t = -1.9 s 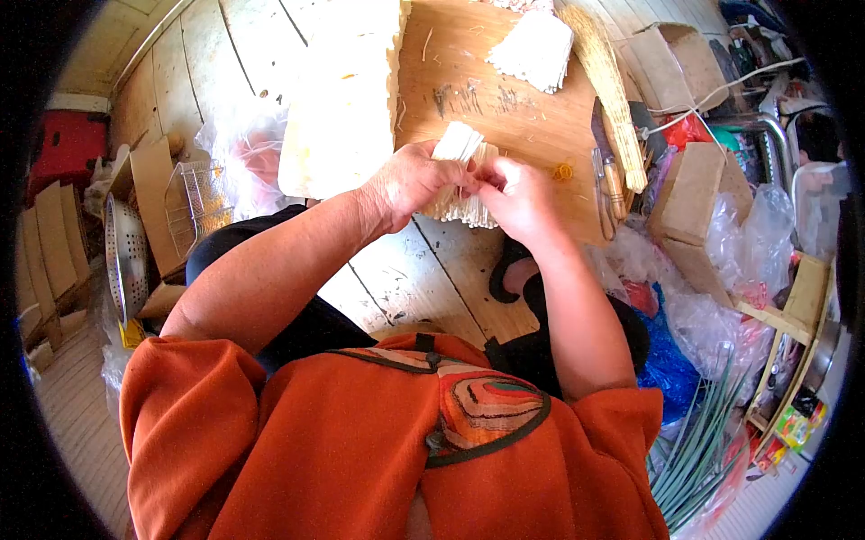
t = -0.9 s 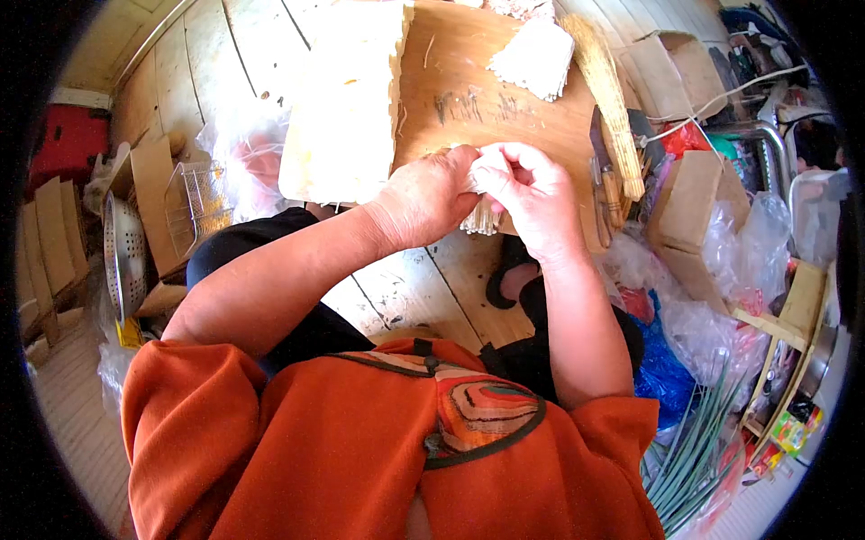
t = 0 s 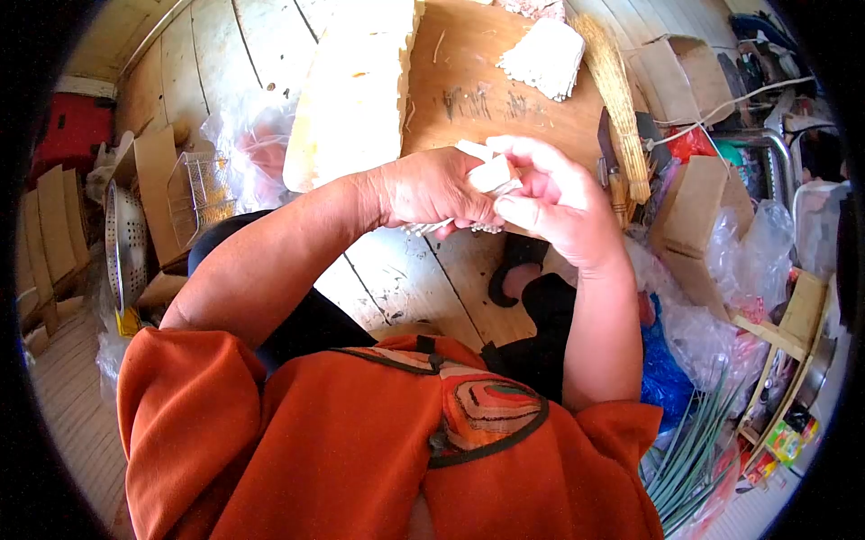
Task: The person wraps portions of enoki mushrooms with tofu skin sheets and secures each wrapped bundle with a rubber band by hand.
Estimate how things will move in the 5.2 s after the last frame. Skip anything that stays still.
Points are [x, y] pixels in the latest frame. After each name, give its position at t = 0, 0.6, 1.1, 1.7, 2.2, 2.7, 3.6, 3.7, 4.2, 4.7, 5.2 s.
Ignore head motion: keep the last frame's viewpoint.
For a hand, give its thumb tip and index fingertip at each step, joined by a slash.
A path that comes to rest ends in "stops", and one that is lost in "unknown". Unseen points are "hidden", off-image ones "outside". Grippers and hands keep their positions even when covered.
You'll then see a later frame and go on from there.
bundle of white enoki mushrooms: [480, 185] [486, 190] [394, 77] [356, 81] [415, 116] [490, 150] [513, 174] [506, 153] [502, 139] stops
left hand: [509, 224]/[504, 213] [509, 224]/[507, 221] [433, 52]/[418, 93] [392, 87]/[387, 96] [443, 123]/[458, 119] [522, 148]/[518, 168] [538, 201]/[523, 201] [530, 171]/[515, 178] [531, 152]/[516, 159] [526, 160]/[511, 165] [524, 159]/[510, 162]
right hand: [500, 196]/[493, 149] [498, 184]/[492, 160] [460, 165]/[456, 161] [439, 144]/[445, 146] [475, 89]/[480, 88] [530, 119]/[534, 109] [549, 157]/[540, 130] [613, 138]/[606, 122] [578, 180]/[581, 180] [587, 179]/[583, 184] [589, 191]/[589, 192]

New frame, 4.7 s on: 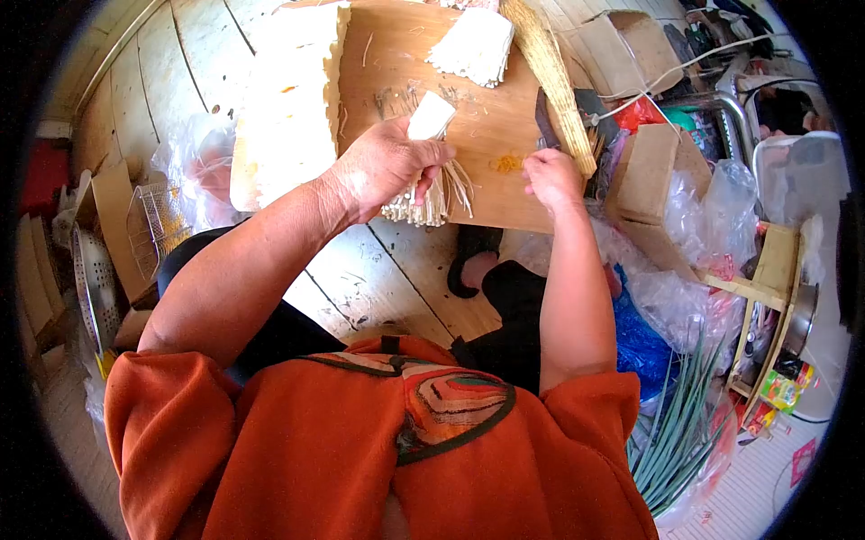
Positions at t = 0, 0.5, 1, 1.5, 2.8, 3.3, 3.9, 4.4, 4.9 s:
bundle of white enoki mushrooms: [424, 135] [422, 135] [415, 133] [426, 146] [429, 166] [435, 177] [411, 166] [321, 126] [306, 156]
yellow rubber band: hidden [529, 169] [502, 160] [454, 147] hidden [410, 180] [398, 176] hidden hidden
left hand: [451, 149]/[437, 157] [448, 149]/[435, 154] [441, 146]/[428, 149] [448, 157]/[442, 163] [439, 196]/[440, 160] [433, 217]/[427, 162] [433, 206]/[438, 164] [318, 150]/[325, 122] [287, 161]/[300, 143]
right hand: [526, 160]/[524, 166] [532, 172]/[532, 173] [523, 158]/[531, 164] [463, 146]/[463, 146] [423, 166]/[432, 126] [415, 189]/[419, 162] [422, 173]/[423, 180] [428, 206]/[430, 207] [400, 260]/[388, 233]

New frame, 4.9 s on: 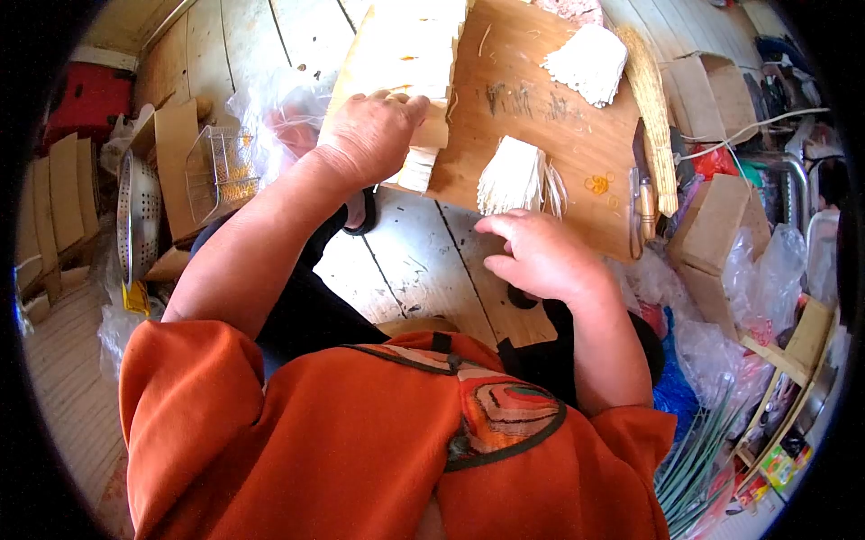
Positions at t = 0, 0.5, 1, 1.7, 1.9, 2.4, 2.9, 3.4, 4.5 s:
bundle of white enoki mushrooms: hidden hidden hidden [523, 187] [527, 187] [556, 195] [552, 192] [532, 183] [562, 169]
left hand: [396, 131]/[411, 116] [394, 131]/[408, 123] [469, 162]/[460, 143] [516, 178]/[488, 145] [518, 168]/[508, 162] [530, 182]/[537, 171] [528, 214]/[534, 195] [512, 187]/[513, 181] [597, 197]/[579, 180]
right hand: [497, 259]/[488, 229] [496, 264]/[487, 236] [560, 189]/[562, 185] [548, 189]/[544, 186] [554, 190]/[553, 194] [555, 199]/[570, 212] [554, 197]/[564, 206] [526, 188]/[522, 188] [536, 193]/[545, 176]

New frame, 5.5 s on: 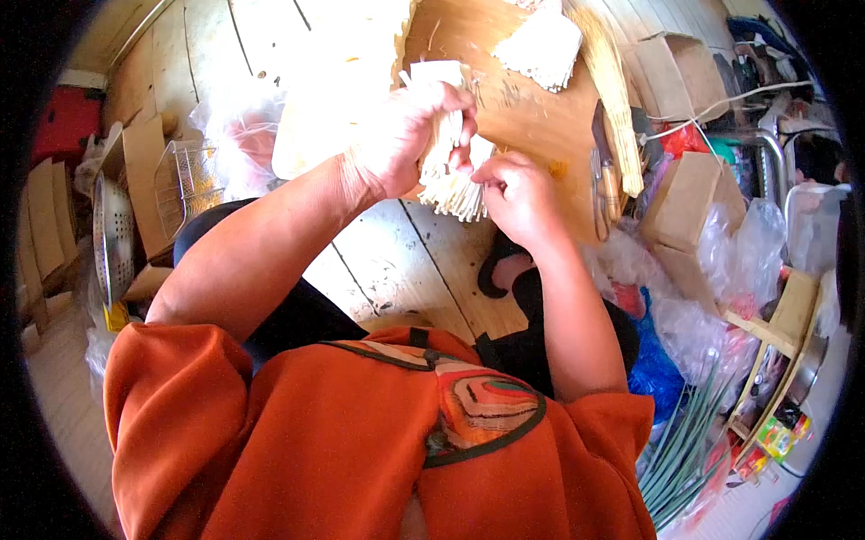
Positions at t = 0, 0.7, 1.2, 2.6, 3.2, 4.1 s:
bundle of white enoki mushrooms: [439, 121] [490, 174] [488, 179] [479, 186] [483, 187] [479, 195]
left hand: [460, 96]/[471, 114] [504, 202]/[514, 203] [498, 184]/[501, 194] [502, 217]/[508, 206] [500, 162]/[502, 155] [487, 174]/[496, 156]
right hand: [489, 181]/[482, 171] [507, 164]/[499, 154] [498, 155]/[491, 155] [489, 178]/[482, 154] [514, 171]/[513, 149] [498, 173]/[499, 165]

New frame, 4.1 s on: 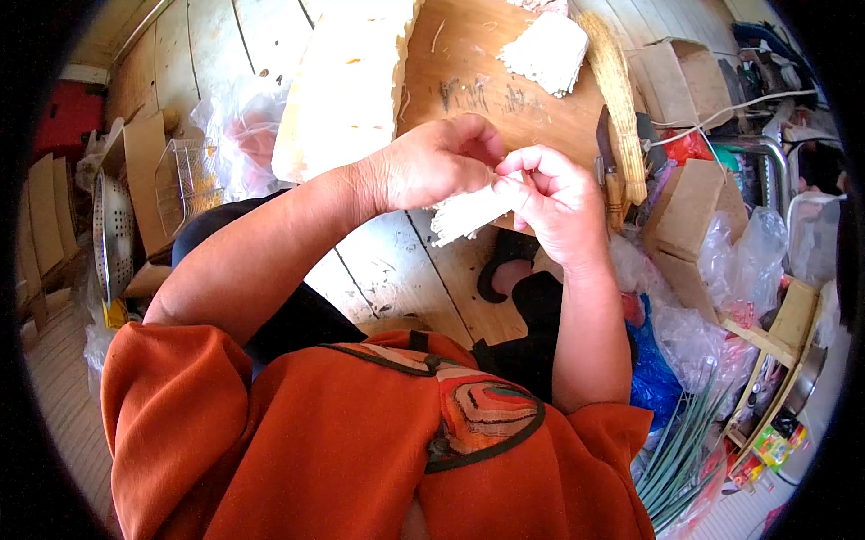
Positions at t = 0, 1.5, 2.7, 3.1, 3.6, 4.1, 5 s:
bundle of white enoki mushrooms: [480, 204] [478, 187] [493, 195] [487, 151] [471, 117] [488, 141] [478, 144]
yellow rubber band: hidden hidden hidden hidden [558, 173] [566, 168] [506, 144]
left hand: [488, 183]/[499, 164] [519, 172]/[522, 200] [520, 219]/[513, 224] [522, 154]/[512, 172] [504, 121]/[491, 132] [521, 151]/[509, 153] [509, 156]/[503, 158]
right hand: [500, 183]/[501, 174] [518, 164]/[514, 133] [510, 177]/[500, 158] [604, 156]/[599, 146] [563, 176]/[565, 171] [570, 163]/[568, 161] [543, 168]/[514, 148]

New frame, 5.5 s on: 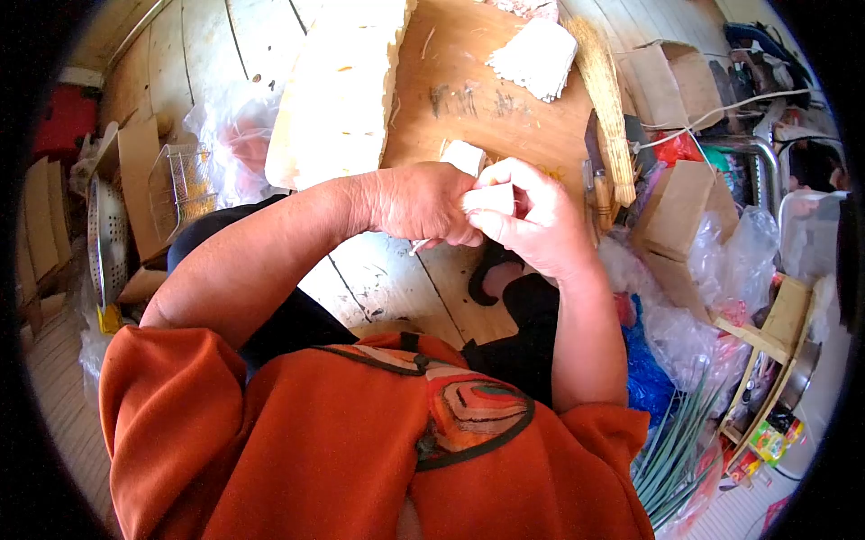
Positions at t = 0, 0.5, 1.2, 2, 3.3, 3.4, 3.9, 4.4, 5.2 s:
bundle of white enoki mushrooms: [480, 205] [475, 206] [349, 147] [354, 148] [343, 148] stops
bundle of white enoki mushrooms: hidden hidden hidden hidden [505, 172] [507, 169] [461, 158] [430, 149] [444, 171]
yellow rubber band: [475, 178] [457, 205] hidden hidden [341, 157] stops
left hand: [475, 241]/[471, 231] [469, 245]/[477, 191] [321, 168]/[337, 154] [334, 172]/[345, 154] [459, 174]/[445, 136] [458, 160]/[447, 139] [485, 156]/[487, 167] [459, 124]/[456, 140] [471, 156]/[464, 170]
right hand: [475, 211]/[481, 188] [464, 220]/[464, 193] [465, 201]/[467, 173] [501, 185]/[506, 169] [503, 180]/[490, 182] [507, 178]/[490, 180] [447, 194]/[463, 180] [548, 163]/[545, 163] [507, 197]/[526, 201]

